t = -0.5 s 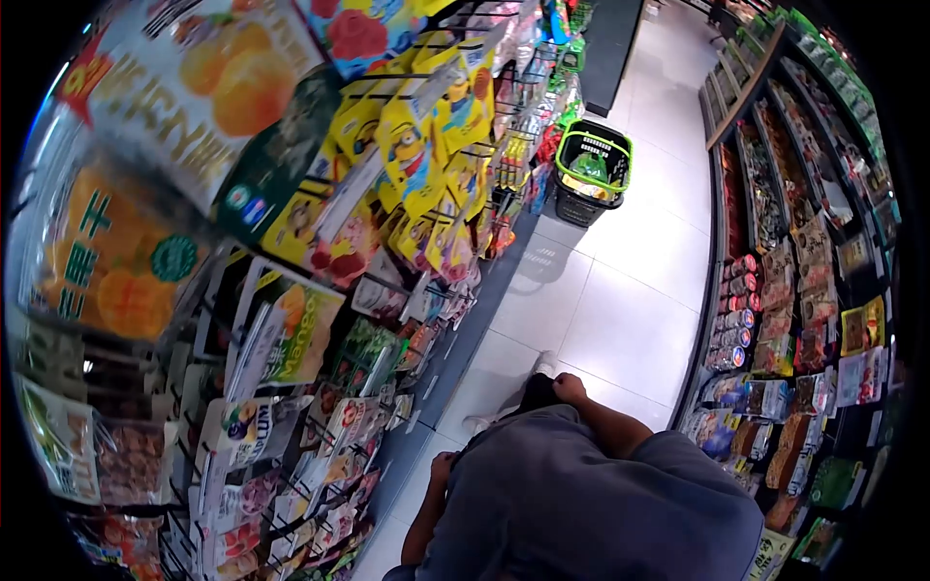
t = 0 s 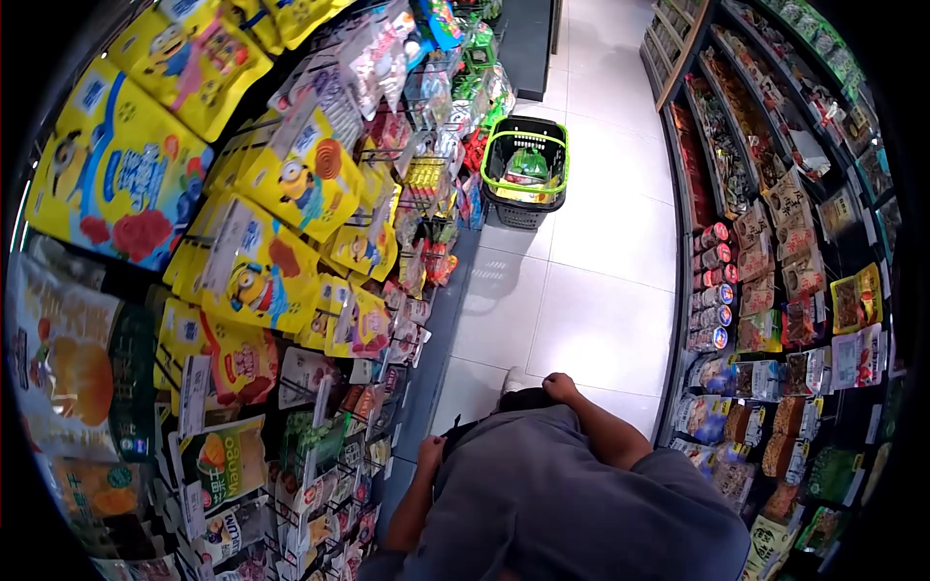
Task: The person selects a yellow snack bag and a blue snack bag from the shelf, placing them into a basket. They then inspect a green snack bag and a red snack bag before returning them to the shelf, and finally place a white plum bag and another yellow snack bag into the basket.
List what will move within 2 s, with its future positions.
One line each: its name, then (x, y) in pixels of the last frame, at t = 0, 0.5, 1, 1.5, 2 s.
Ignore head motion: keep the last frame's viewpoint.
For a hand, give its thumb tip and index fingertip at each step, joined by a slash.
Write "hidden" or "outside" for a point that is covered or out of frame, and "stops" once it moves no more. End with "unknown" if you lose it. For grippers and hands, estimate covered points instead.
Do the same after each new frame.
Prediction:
left hand: (445, 437)/(441, 442) (487, 356)/(479, 358) (515, 298)/(508, 304) (538, 222)/(534, 229) (516, 242)/(513, 250)
right hand: (544, 382)/(544, 382) (598, 388)/(595, 392) (612, 341)/(612, 347) (619, 214)/(616, 219) (597, 195)/(595, 199)

